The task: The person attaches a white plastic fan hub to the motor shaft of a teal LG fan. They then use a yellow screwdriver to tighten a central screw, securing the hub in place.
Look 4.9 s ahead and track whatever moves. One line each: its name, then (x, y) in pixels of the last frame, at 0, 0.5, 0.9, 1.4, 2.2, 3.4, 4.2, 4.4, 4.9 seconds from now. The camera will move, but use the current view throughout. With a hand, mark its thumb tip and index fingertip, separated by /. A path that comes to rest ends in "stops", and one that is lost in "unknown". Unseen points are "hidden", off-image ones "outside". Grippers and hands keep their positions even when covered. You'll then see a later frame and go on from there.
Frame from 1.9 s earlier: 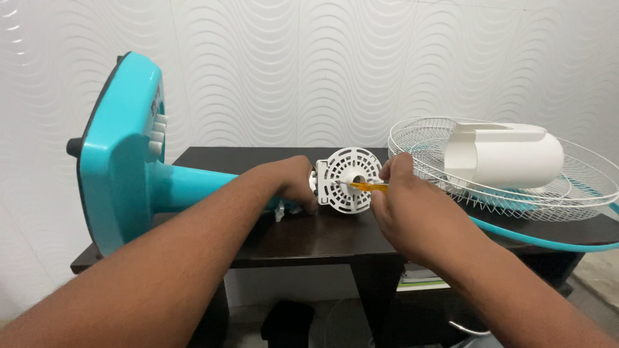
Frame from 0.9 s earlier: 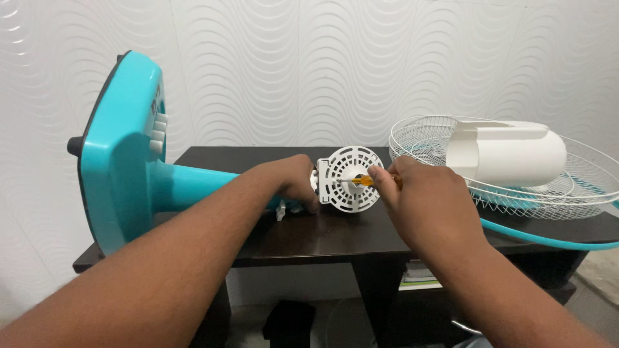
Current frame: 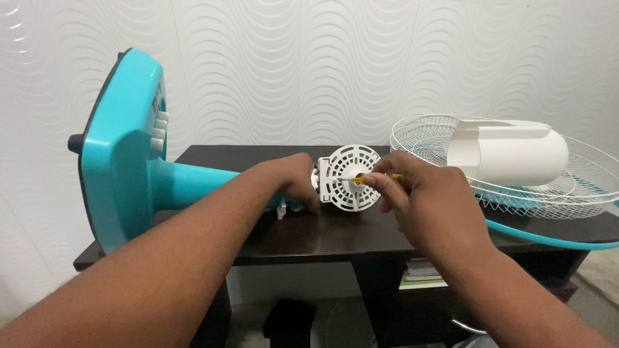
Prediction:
right hand: (370, 187)/(382, 185) (375, 185)/(397, 212) (375, 182)/(383, 178) (367, 172)/(385, 171) (384, 181)/(384, 163) (366, 182)/(391, 195) (362, 183)/(385, 187) (361, 186)/(385, 189) (355, 194)/(376, 196)

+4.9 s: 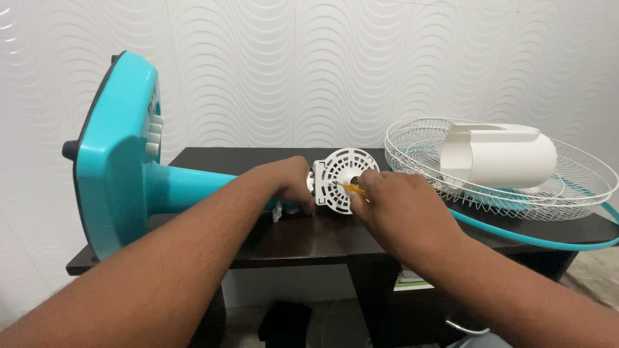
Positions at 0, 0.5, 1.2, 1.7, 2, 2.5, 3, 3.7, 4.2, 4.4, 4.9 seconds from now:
right hand: (350, 196)/(371, 199) (358, 191)/(372, 216) (352, 201)/(367, 198) (357, 183)/(369, 198) (358, 175)/(372, 200) (363, 202)/(380, 201) (355, 192)/(372, 199) (361, 218)/(377, 212) (352, 204)/(365, 211) (352, 208)/(365, 220) (358, 205)/(350, 223)

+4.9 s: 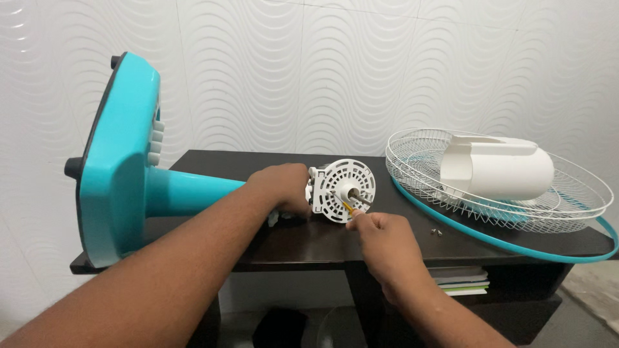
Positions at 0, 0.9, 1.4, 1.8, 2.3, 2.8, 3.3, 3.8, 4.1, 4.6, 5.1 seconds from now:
yellow screwdriver: (349, 208) (350, 209) (348, 217) (414, 210) (379, 205) (370, 217) stops
teal LG fan body: (153, 189) (151, 190) (150, 185) (158, 178) (155, 178) (159, 175) (160, 176) (157, 174) (164, 177) (159, 176) (169, 179)
left hand: (304, 220)/(303, 196) (304, 220)/(301, 201) (302, 218)/(298, 201) (298, 218)/(301, 200) (297, 218)/(299, 200) (302, 208)/(305, 177) (300, 210)/(302, 188) (296, 210)/(298, 187) (296, 219)/(317, 177) (321, 143)/(309, 144) (350, 167)/(342, 170)
right hand: (355, 214)/(346, 232) (363, 213)/(354, 219) (361, 221)/(346, 236) (442, 222)/(420, 236) (378, 205)/(388, 200) (372, 222)/(382, 215) (381, 212)/(387, 212) (438, 240)/(445, 228) (431, 240)/(438, 234) (438, 237)/(445, 241) (443, 224)/(450, 227)

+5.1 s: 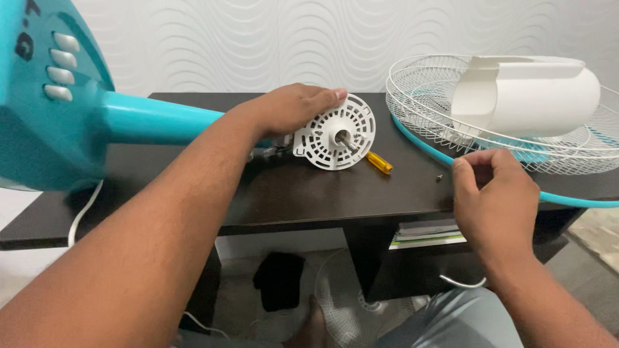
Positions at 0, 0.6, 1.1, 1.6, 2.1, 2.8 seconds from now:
left hand: (344, 94)/(335, 102) (340, 92)/(335, 102) (335, 93)/(334, 106) (337, 90)/(337, 105) (332, 89)/(330, 111) (329, 92)/(328, 114)
right hand: (459, 161)/(467, 164) (344, 115)/(352, 112) (342, 117)/(348, 117) (341, 119)/(363, 106) (339, 117)/(348, 103) (345, 122)/(360, 98)

